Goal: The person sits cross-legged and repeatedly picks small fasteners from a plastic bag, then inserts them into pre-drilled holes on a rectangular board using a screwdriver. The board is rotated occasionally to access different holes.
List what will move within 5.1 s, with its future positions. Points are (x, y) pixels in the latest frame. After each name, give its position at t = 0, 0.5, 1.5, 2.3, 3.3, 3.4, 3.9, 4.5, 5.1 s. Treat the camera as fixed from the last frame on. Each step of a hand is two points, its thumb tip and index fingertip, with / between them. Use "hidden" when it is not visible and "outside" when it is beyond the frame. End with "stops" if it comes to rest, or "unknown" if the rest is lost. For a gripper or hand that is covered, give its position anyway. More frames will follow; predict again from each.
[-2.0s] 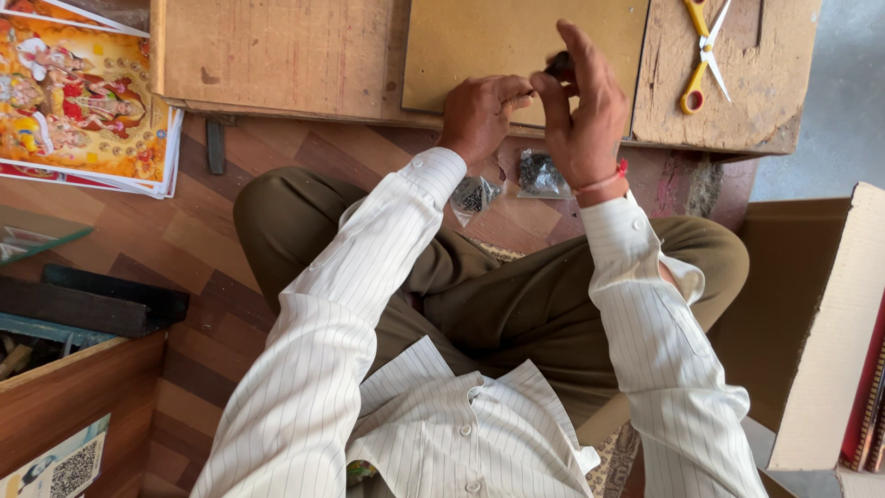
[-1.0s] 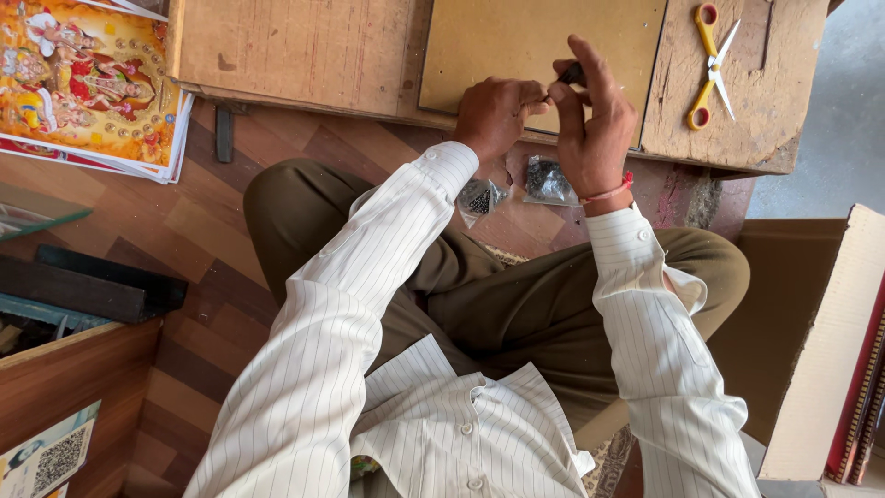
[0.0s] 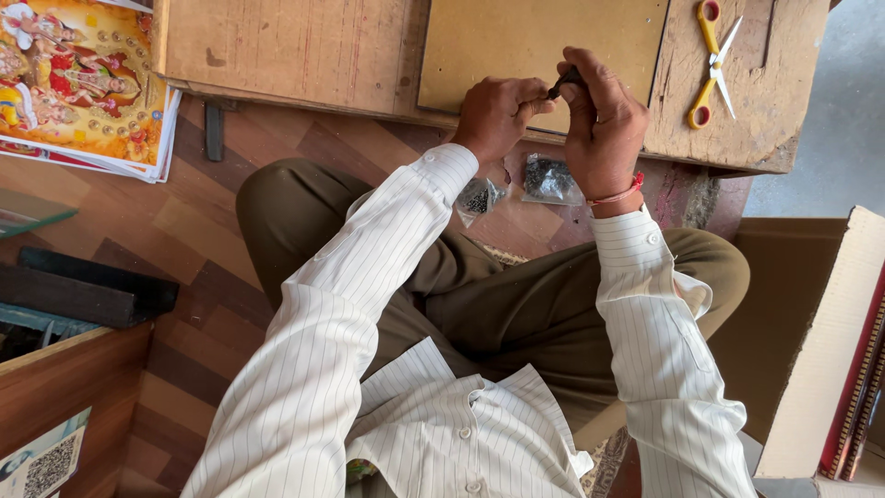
rectangular brown board: (539, 48) (539, 48) (539, 48) (539, 48) (539, 48) (539, 48) (539, 48) (539, 48) (582, 12)
black-handled screwdriver: (563, 84) (571, 85) (565, 92) (571, 87) (569, 85) (568, 83) (566, 84) (607, 87) (599, 149)
left hand: (553, 102)/(547, 98) (553, 104)/(547, 98) (550, 104)/(546, 102) (553, 102)/(552, 97) (555, 100)/(549, 99) (556, 100)/(546, 102) (555, 100)/(556, 96) (527, 56)/(524, 42) (477, 36)/(466, 26)
right hand: (572, 82)/(573, 51) (563, 85)/(582, 73) (564, 86)/(569, 71) (563, 77)/(578, 74) (572, 76)/(587, 67) (575, 77)/(584, 51) (572, 76)/(578, 67) (623, 77)/(635, 75) (609, 140)/(612, 141)

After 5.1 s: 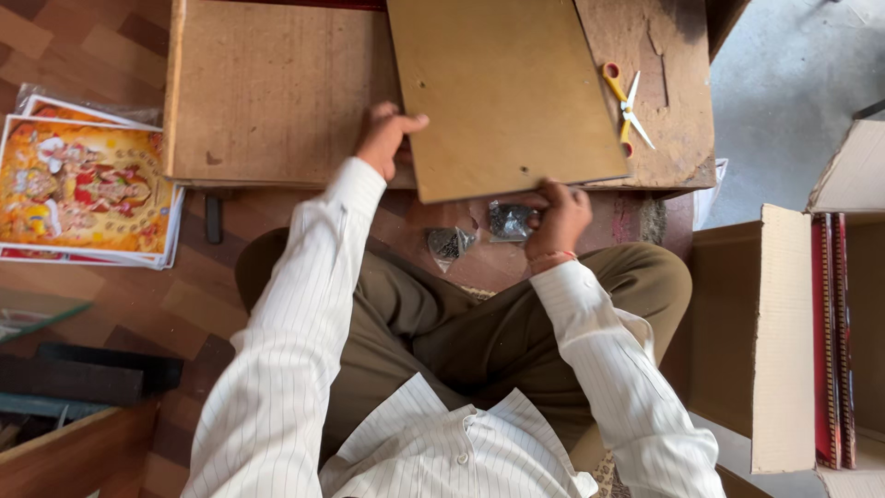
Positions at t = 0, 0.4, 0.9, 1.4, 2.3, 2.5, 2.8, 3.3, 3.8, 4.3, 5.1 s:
rectangular brown board: (503, 86) (444, 178) (413, 112) (412, 127) stops
black-handled screwdriver: (546, 188) (576, 221) (548, 171) (569, 147) (583, 142) (577, 146) (506, 199) (489, 209) (494, 209) (532, 173) (566, 163)
left hand: (427, 114)/(417, 107) (420, 248)/(411, 240) (459, 192)/(452, 189) (468, 200)/(461, 207) (443, 248)/(445, 250) (446, 252)/(448, 252) (460, 207)/(465, 213) (451, 204)/(462, 206) (457, 207)/(465, 208) (487, 169)/(488, 174) (506, 169)/(501, 171)
right hand: (552, 180)/(556, 180) (561, 209)/(559, 199) (531, 173)/(537, 158) (558, 133)/(554, 128) (558, 139)/(558, 135) (554, 143)/(552, 142) (487, 207)/(489, 193) (468, 213)/(469, 200) (480, 212)/(476, 201) (518, 178)/(517, 171) (541, 164)/(540, 162)

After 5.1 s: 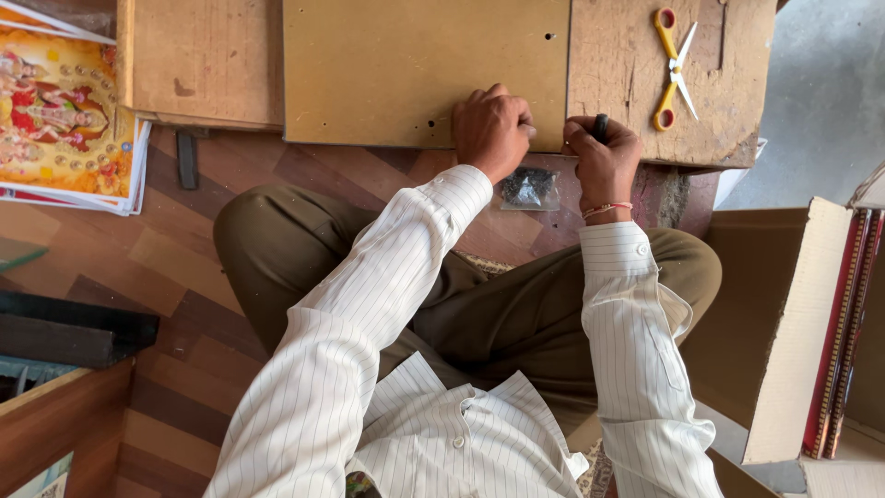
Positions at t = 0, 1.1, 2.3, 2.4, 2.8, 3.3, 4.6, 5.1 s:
black-handled screwdriver: (600, 129) (577, 116) (567, 121) (567, 120) (567, 119) (560, 105) (569, 107) (569, 104)
left hand: (529, 128)/(524, 130) (519, 125)/(521, 131) (515, 124)/(522, 130) (518, 125)/(522, 132) (525, 124)/(527, 128) (546, 125)/(540, 121) (546, 125)/(551, 119) (550, 128)/(549, 122)
right hand: (570, 127)/(569, 124) (589, 105)/(608, 68) (581, 116)/(583, 87) (578, 116)/(580, 87) (568, 114)/(576, 96) (564, 98)/(570, 77) (553, 104)/(576, 99) (553, 105)/(572, 99)

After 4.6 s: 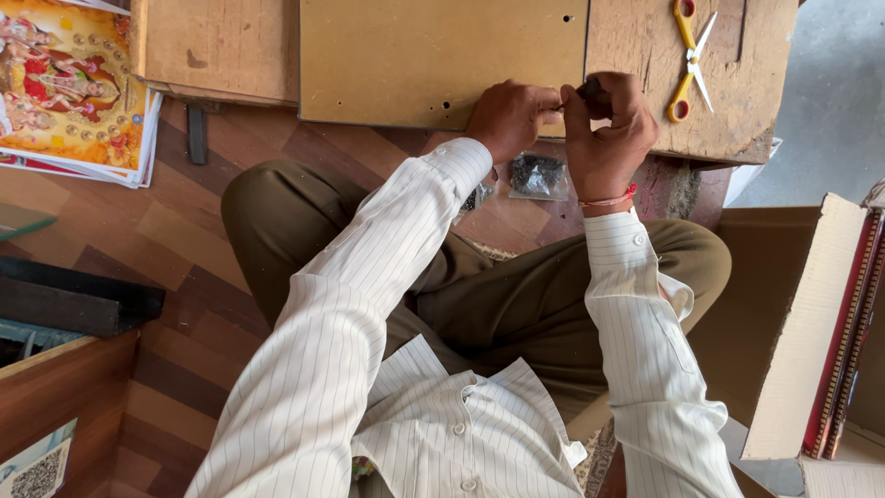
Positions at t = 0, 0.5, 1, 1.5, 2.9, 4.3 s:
right hand: (567, 88)/(591, 83) (568, 90)/(587, 84) (577, 85)/(576, 62) (577, 89)/(592, 50) (576, 84)/(576, 66) (581, 87)/(585, 61)

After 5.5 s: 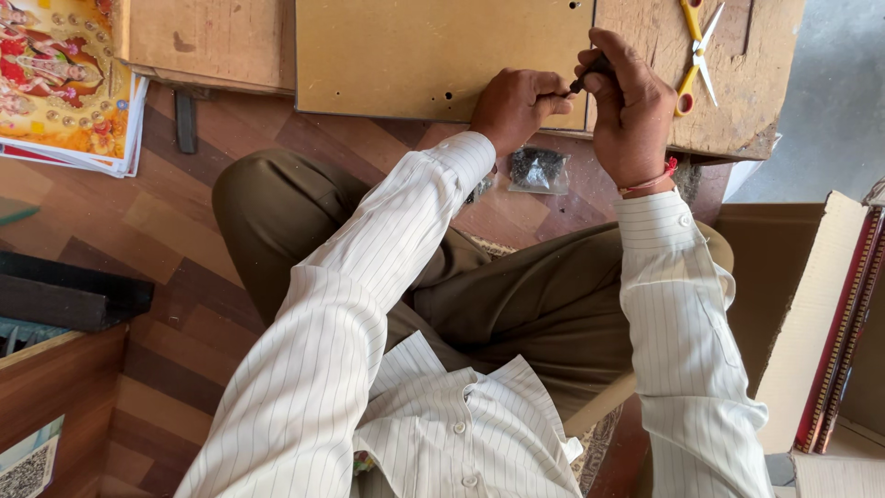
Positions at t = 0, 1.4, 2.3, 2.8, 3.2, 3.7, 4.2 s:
black-handled screwdriver: (588, 76) (581, 80) (591, 81) (604, 86) (590, 76) stops
right hand: (599, 69)/(597, 34) (580, 83)/(587, 70) (588, 73)/(597, 65) (589, 75)/(617, 87) (602, 64)/(602, 34) (603, 70)/(596, 38) (598, 73)/(593, 39)

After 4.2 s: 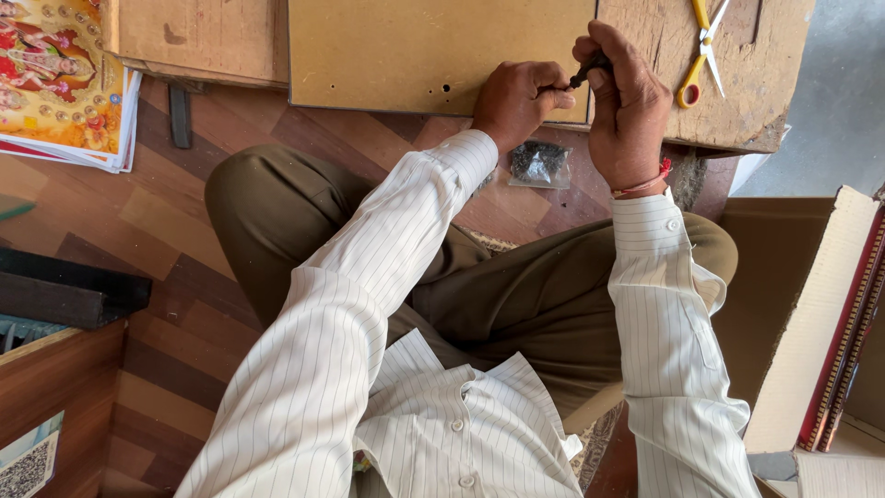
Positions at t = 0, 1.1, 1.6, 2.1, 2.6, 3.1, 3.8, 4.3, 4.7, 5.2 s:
rectangular brown board: (440, 54) (440, 54) (440, 54) (440, 54) (440, 54) (440, 54) (461, 40) (478, 28) stops
black-handled screwdriver: (586, 71) (586, 74) (587, 71) (586, 74) (583, 76) (583, 75) (679, 97) (675, 117) (665, 115) (613, 88)
left hand: (571, 97)/(560, 95) (570, 95)/(565, 94) (574, 96)/(564, 92) (571, 97)/(563, 94) (570, 98)/(561, 96) (570, 98)/(562, 92) (532, 92)/(566, 81) (462, 186)/(470, 185) (452, 185)/(456, 182) (457, 180)/(456, 183)
right hand: (600, 64)/(595, 28) (595, 72)/(592, 57) (604, 64)/(597, 32) (597, 68)/(596, 39) (591, 72)/(588, 51) (592, 71)/(590, 57) (743, 72)/(741, 52) (727, 58)/(721, 51) (669, 64)/(666, 60) (585, 89)/(583, 82)

